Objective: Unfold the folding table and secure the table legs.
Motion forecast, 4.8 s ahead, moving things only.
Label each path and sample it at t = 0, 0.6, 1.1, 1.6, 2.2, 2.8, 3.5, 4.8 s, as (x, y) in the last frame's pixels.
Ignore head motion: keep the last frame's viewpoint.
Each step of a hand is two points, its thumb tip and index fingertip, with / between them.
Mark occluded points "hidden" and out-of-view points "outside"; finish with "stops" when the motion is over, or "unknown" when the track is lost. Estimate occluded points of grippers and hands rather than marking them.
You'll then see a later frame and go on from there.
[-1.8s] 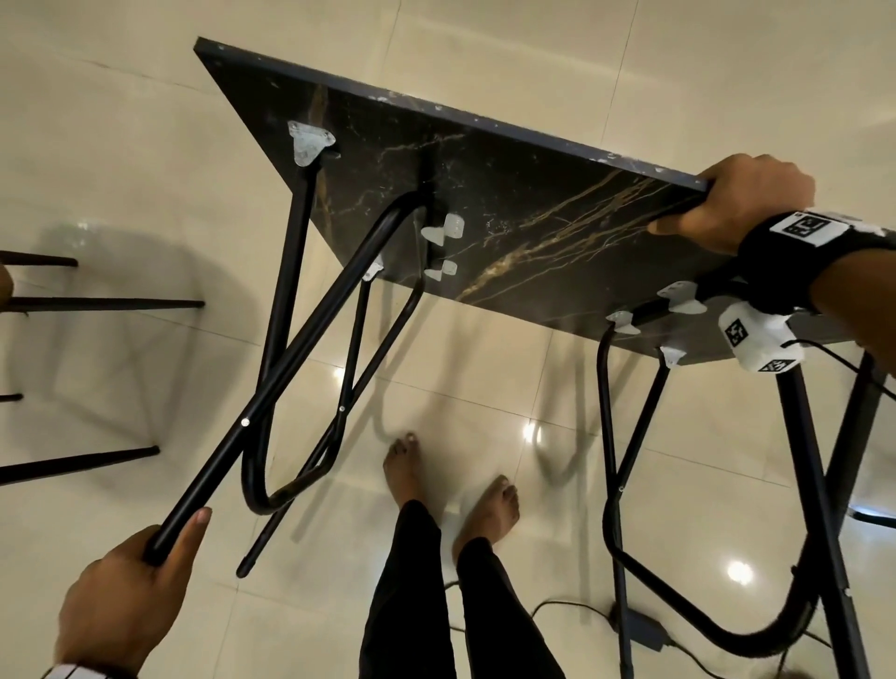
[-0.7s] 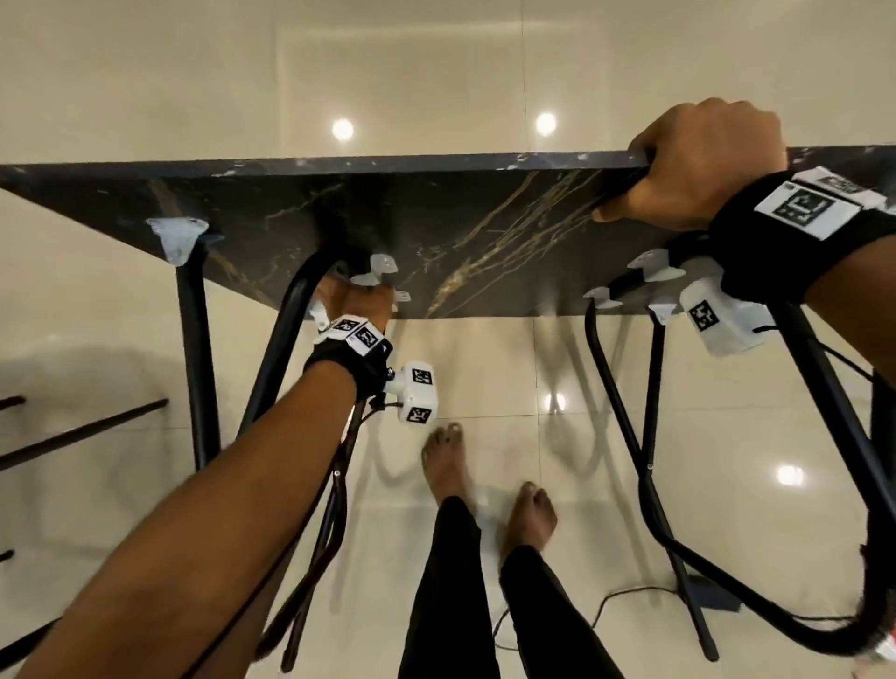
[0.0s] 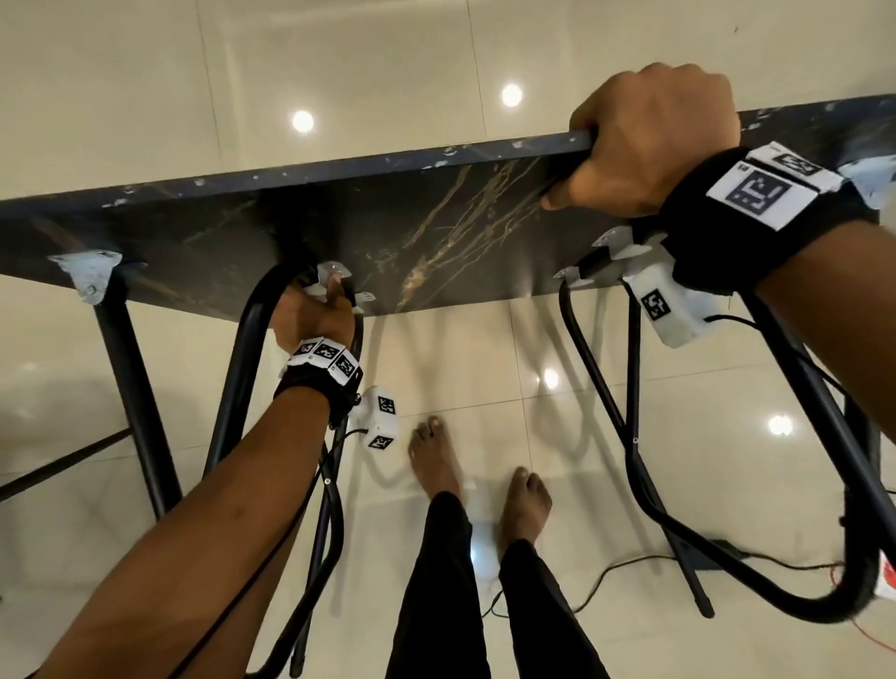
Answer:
black marble-patterned folding table: (469, 235) (461, 218) (428, 211) hidden hidden hidden hidden hidden
left hand: (333, 275)/(310, 279) (340, 279)/(302, 258) (369, 408)/(334, 382) unknown
right hand: (540, 179)/(583, 157) (522, 161)/(571, 118) (511, 139)/(547, 78) unknown

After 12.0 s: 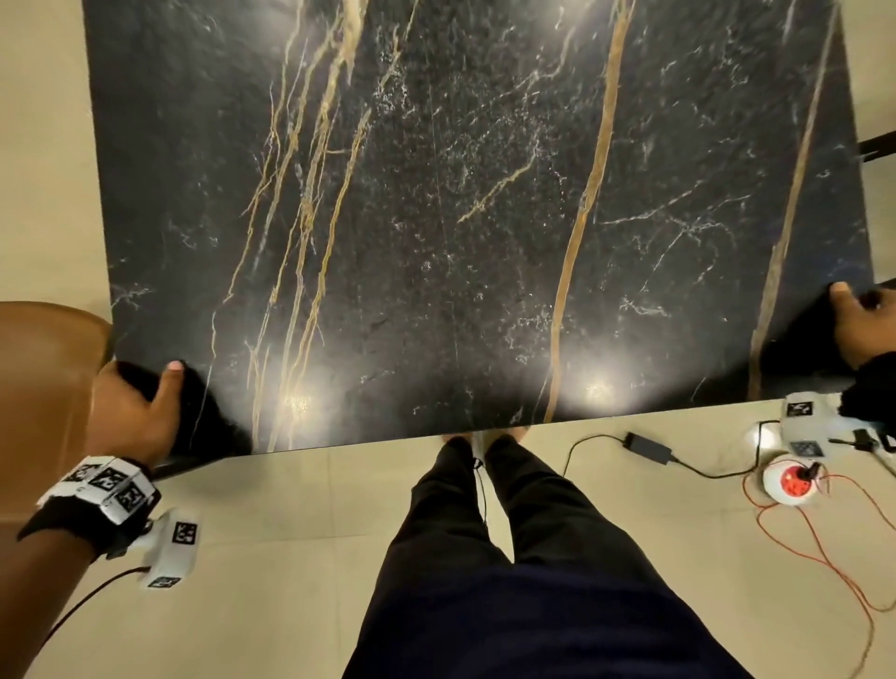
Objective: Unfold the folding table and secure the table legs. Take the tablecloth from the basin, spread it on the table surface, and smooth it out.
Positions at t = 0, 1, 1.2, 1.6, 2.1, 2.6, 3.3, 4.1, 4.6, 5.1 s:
left hand: (177, 360)/(153, 368) (366, 413)/(416, 341) (362, 413)/(408, 332) (445, 403)/(488, 329) (444, 420)/(503, 346) (515, 439)/(511, 352) (603, 444)/(608, 447) outside outside outside
right hand: (836, 278)/(836, 310) (555, 410)/(510, 336) (531, 415)/(516, 336) (811, 327)/(852, 309) (853, 329)/(842, 377) (855, 334)/(835, 371) (805, 580)/(796, 577) outside outside outside

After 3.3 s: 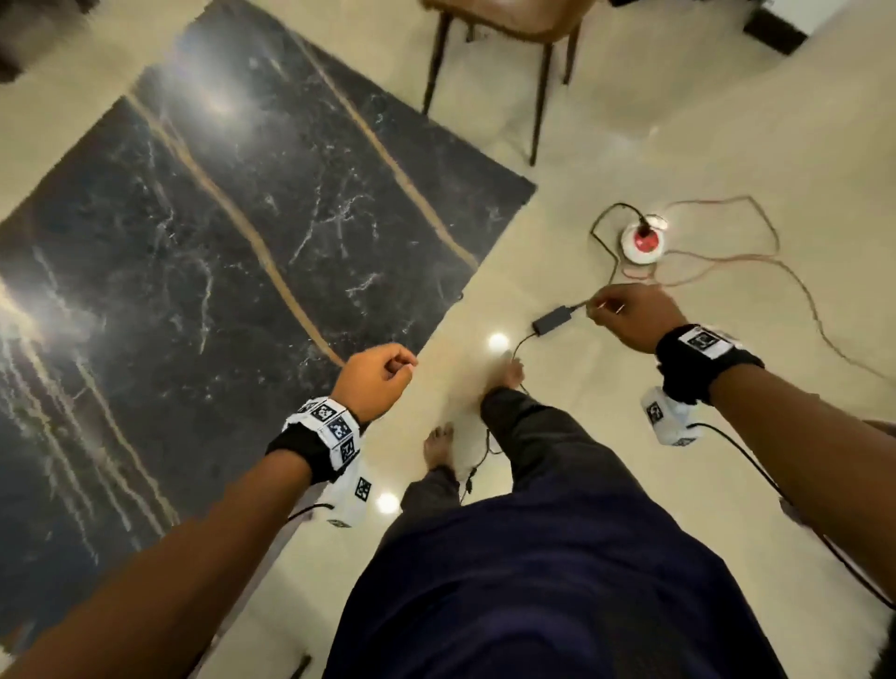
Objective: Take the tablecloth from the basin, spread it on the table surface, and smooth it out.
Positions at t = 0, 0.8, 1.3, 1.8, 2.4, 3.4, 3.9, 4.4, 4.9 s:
left hand: (407, 371)/(412, 369) (705, 403)/(698, 402) outside outside outside outside outside outside outside
right hand: (590, 311)/(588, 314) (810, 513)/(799, 513) outside outside outside outside outside outside outside

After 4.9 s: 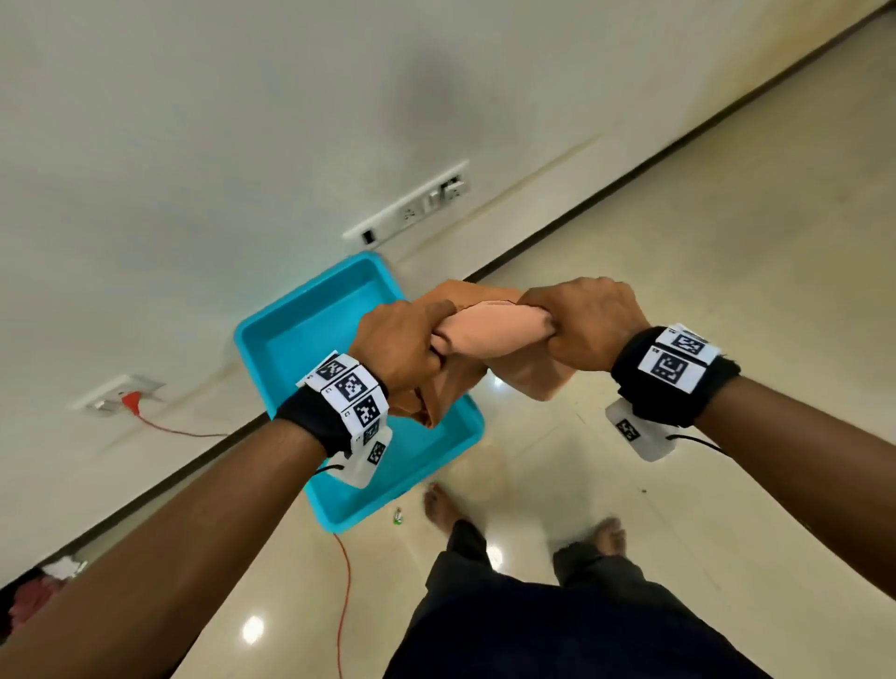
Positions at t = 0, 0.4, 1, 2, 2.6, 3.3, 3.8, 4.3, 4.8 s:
orange tablecloth: (483, 343) (767, 434) outside hidden outside outside outside outside outside
left hand: (435, 353)/(453, 324) (733, 428)/(745, 418) outside unknown
right hand: (553, 334)/(526, 315) (853, 457)/(815, 428) outside unknown

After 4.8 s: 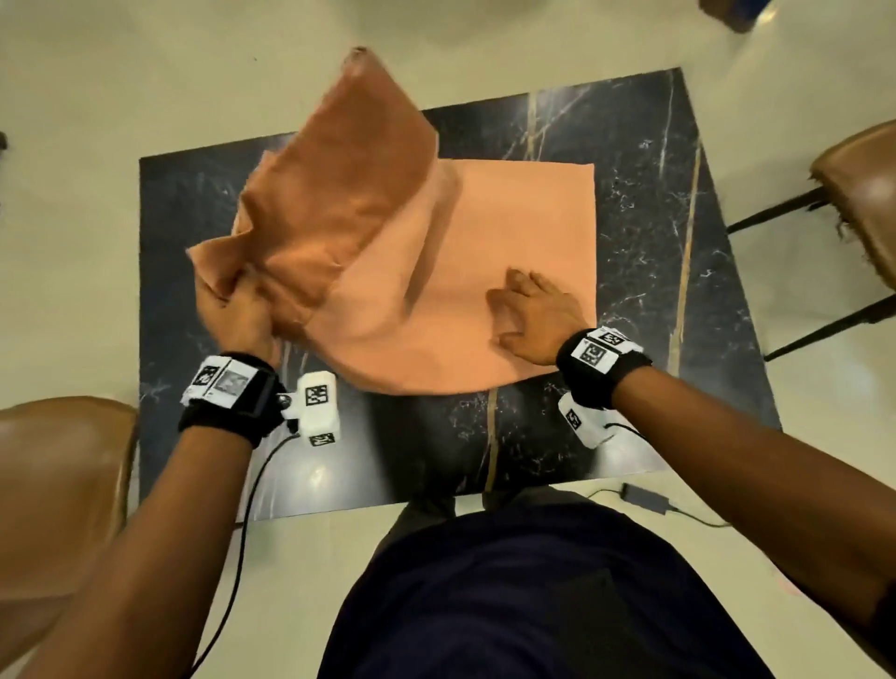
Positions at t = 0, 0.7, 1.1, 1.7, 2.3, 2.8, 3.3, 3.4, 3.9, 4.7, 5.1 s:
orange tablecloth: (406, 252) (393, 286) (410, 269) (448, 270) (452, 275) (420, 279) (366, 304) (343, 310) (346, 312) (321, 305) (307, 301)
left hand: (254, 276)/(234, 256) (366, 383)/(340, 338) (375, 340)/(354, 288) (462, 349)/(466, 307) (472, 379)/(477, 341) (393, 309)/(392, 307) (181, 343)/(193, 336) (141, 373)/(148, 370) (321, 407)/(315, 365) (187, 249)/(118, 218) (394, 379)/(388, 335)
right hand: (501, 339)/(493, 289) (491, 329)/(473, 283) (481, 339)/(484, 279) (504, 350)/(511, 333) (563, 347)/(583, 361) (406, 389)/(402, 377) (450, 361)/(437, 329) (438, 357)/(435, 332) (444, 436)/(422, 357) (425, 409)/(435, 354) (480, 343)/(484, 311)

